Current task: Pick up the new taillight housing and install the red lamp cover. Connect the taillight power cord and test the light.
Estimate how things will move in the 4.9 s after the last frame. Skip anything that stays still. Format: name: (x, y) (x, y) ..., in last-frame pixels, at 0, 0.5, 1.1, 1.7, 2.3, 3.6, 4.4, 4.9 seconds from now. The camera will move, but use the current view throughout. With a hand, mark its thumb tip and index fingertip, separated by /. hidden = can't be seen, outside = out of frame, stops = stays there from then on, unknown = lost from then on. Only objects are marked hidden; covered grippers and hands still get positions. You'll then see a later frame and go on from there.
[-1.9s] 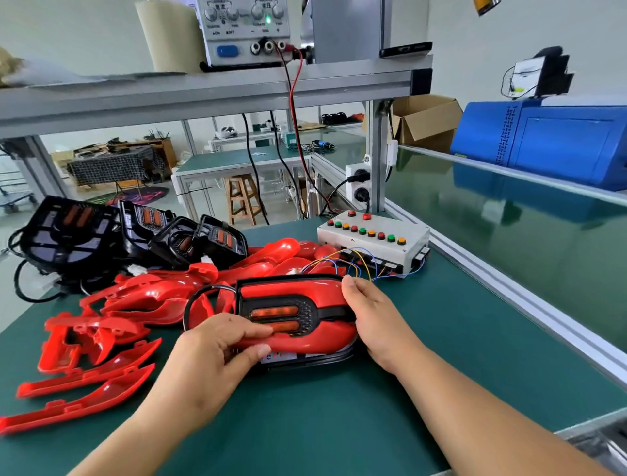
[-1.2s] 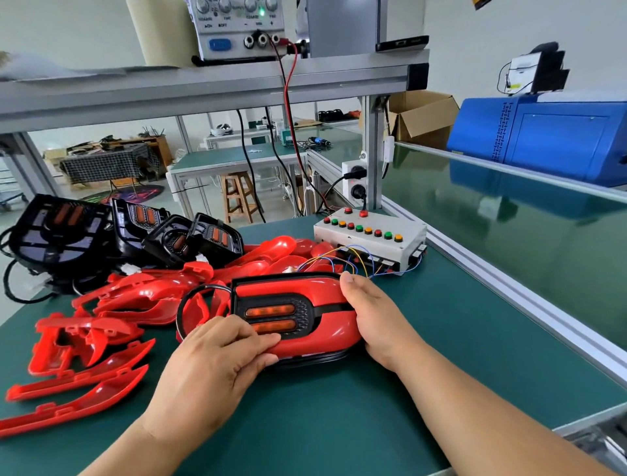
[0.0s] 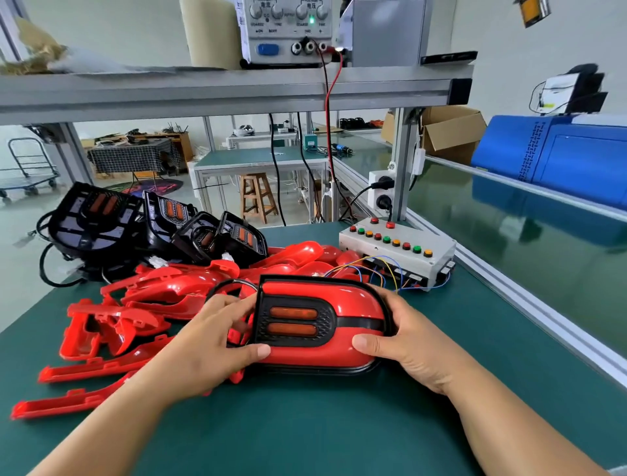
red and black taillight: (318, 325) (321, 300) (318, 298) (320, 298) (337, 280) (381, 252) (307, 332) (308, 334)
black taillight cord with white plug: (225, 284) (213, 262) (226, 280) (225, 284) (241, 310) (274, 295) (207, 251) (247, 245)
test wires with white connector: (358, 265) (358, 265) (358, 265) (358, 265) (358, 265) (358, 265) (358, 265) (312, 274)
left hand: (270, 345)/(275, 285) (261, 325)/(252, 257) (266, 324)/(278, 285) (269, 322)/(279, 285) (291, 364)/(268, 329) (267, 308)/(278, 294) (173, 209)/(183, 198) (257, 247)/(244, 206)
right hand: (353, 347)/(354, 291) (353, 337)/(352, 291) (353, 330)/(349, 285) (352, 328)/(351, 282) (368, 311)/(360, 283) (418, 285)/(387, 275) (335, 327)/(352, 319) (322, 265)/(325, 271)

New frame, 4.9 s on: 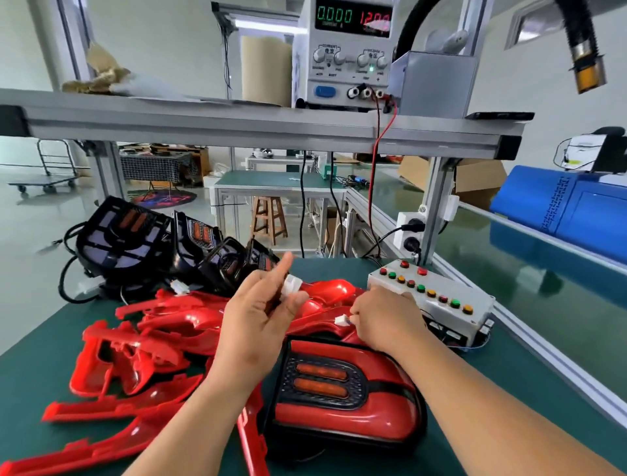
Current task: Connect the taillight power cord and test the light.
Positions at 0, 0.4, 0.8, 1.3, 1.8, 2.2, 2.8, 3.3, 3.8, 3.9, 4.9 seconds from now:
red and black taillight: (345, 395) (345, 395) (345, 395) (345, 395) (345, 395) (345, 395) (345, 395) (342, 385) (320, 359) stops
black taillight cord with white plug: (288, 288) (304, 291) (314, 307) (317, 308) (314, 303) (320, 314) (312, 318) (323, 316) stops
test wires with white connector: (344, 320) (349, 295) (337, 306) (337, 308) (337, 306) (336, 315) (337, 316) (348, 313) stops
left hand: (304, 294)/(292, 248) (307, 289)/(315, 270) (310, 295)/(325, 301) (317, 295)/(329, 299) (315, 294)/(324, 295) (319, 300)/(326, 302) (334, 324)/(321, 279) (299, 450)/(301, 314) (299, 428)/(278, 305) (296, 424)/(280, 307) (299, 423)/(283, 312)
right hand: (355, 311)/(356, 316) (357, 293)/(354, 297) (347, 303)/(344, 305) (346, 305)/(348, 313) (346, 304)/(348, 312) (338, 311)/(341, 318) (342, 312)/(344, 319) (360, 307)/(353, 300) (352, 294)/(373, 288) (350, 292)/(372, 283) (352, 291)/(375, 277)

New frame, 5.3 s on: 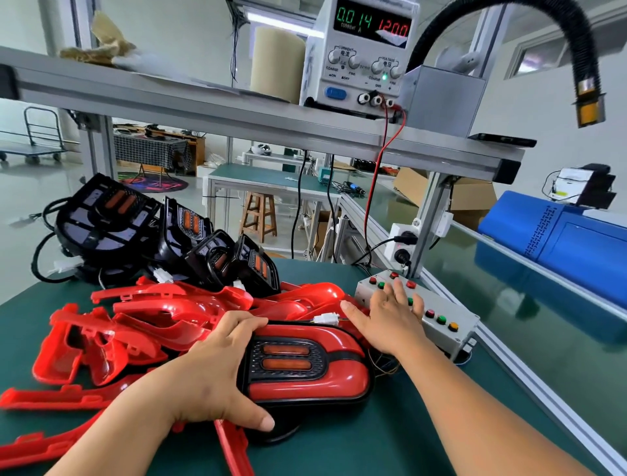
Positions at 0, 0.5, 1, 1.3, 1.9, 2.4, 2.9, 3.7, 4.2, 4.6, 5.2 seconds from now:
right hand: (344, 300)/(376, 290) (342, 303)/(377, 292) (346, 301)/(382, 290) (368, 313)/(404, 304) (371, 323)/(415, 311) (367, 327)/(411, 317) (369, 326)/(411, 321) (349, 306)/(382, 290) (348, 306)/(381, 291) (348, 307)/(380, 291) (339, 301)/(364, 278)

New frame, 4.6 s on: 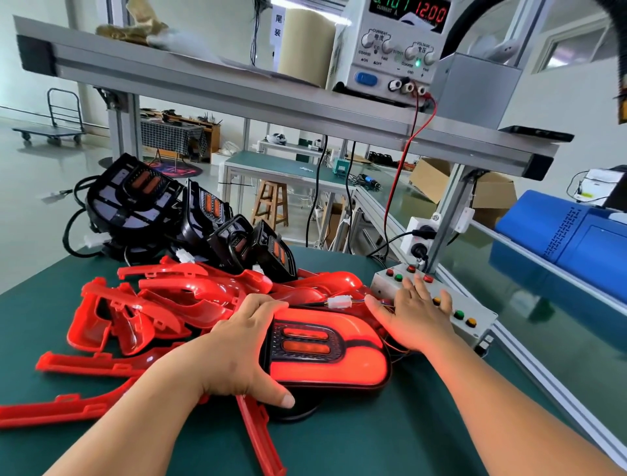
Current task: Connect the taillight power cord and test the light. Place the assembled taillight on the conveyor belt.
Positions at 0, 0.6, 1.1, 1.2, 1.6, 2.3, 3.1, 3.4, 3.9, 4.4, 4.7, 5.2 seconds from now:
black taillight cord with white plug: (323, 304) (323, 304) (323, 304) (323, 304) (323, 304) (346, 279) (208, 332) (196, 363) (212, 319) (212, 319) (212, 319) (207, 387)
test wires with white connector: (347, 301) (347, 301) (347, 301) (347, 301) (347, 301) (362, 277) (391, 322) stops
red lamp cover: (258, 428) (258, 428) (258, 428) (258, 428) (258, 428) (258, 428) (258, 428) (258, 428) (287, 427) (248, 394) (187, 290) (191, 291)
left hand: (291, 409)/(288, 299) (293, 406)/(290, 300) (293, 409)/(288, 298) (293, 409)/(287, 298) (294, 410)/(290, 300) (346, 289)/(350, 259) (276, 232)/(277, 210) (246, 266)/(242, 212) (267, 383)/(250, 390) (214, 359)/(229, 370) (164, 256)/(176, 262) (247, 300)/(238, 303)
right hand: (367, 296)/(397, 284) (357, 290)/(381, 270) (356, 291)/(380, 269) (356, 292)/(379, 270) (356, 290)/(375, 294) (353, 280)/(357, 281) (374, 290)/(373, 272) (362, 314)/(383, 346) (372, 314)/(376, 347) (372, 315)/(375, 344) (369, 305)/(374, 328) (366, 305)/(356, 324)

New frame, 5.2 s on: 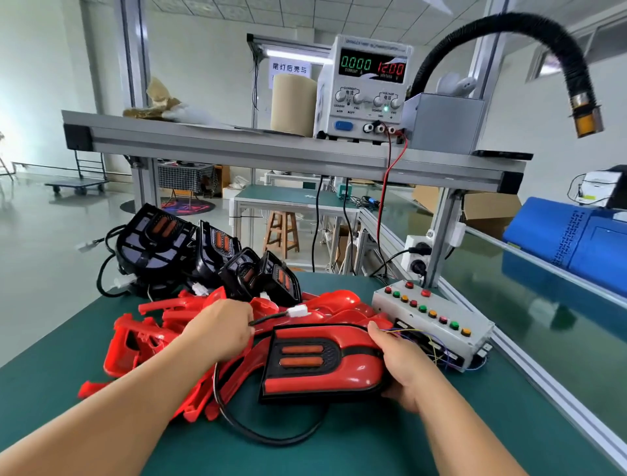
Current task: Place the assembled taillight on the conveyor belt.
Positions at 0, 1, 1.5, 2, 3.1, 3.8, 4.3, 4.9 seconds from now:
red and black taillight: (327, 362) (319, 289) (345, 282) (496, 307) outside outside outside outside
black taillight cord with white plug: (221, 402) (283, 393) (293, 340) (436, 293) (603, 367) hidden hidden hidden
left hand: (254, 324)/(247, 328) (272, 319)/(279, 310) (271, 293)/(294, 297) (431, 299)/(408, 279) (568, 304)/(584, 327) outside outside (562, 331)/(587, 332)
right hand: (362, 322)/(355, 341) (380, 279)/(358, 280) (406, 284)/(383, 285) (556, 337)/(540, 318) outside outside outside (560, 402)/(586, 413)

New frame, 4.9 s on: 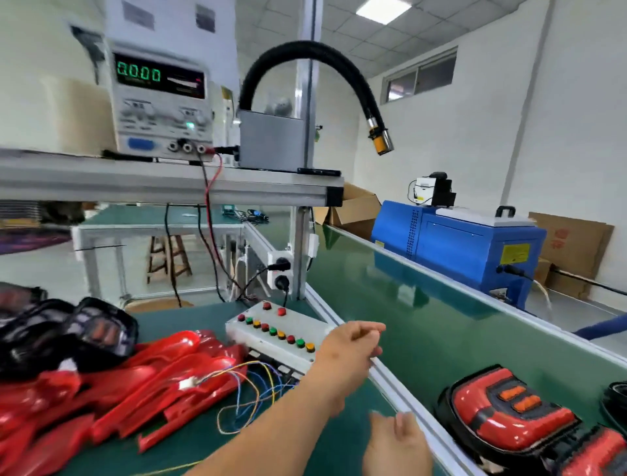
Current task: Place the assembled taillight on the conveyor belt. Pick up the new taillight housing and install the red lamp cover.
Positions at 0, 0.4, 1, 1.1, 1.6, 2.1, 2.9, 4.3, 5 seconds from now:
black taillight housing: (101, 334) (101, 334) (94, 330) (99, 329) (94, 324) (91, 305) (32, 384) outside (36, 467)
left hand: (371, 333)/(386, 331) (130, 369)/(148, 359) (32, 402)/(29, 377) (33, 403)/(30, 379) (30, 404)/(24, 376) (22, 403)/(29, 377) outside outside/(43, 416) outside/(9, 439)
right hand: (372, 404)/(386, 411) (180, 360)/(176, 367) (82, 339)/(94, 344) (78, 343)/(115, 330) (59, 346)/(86, 331) (76, 315)/(92, 323) (95, 393)/(46, 367) outside/(33, 359) (146, 422)/(143, 426)

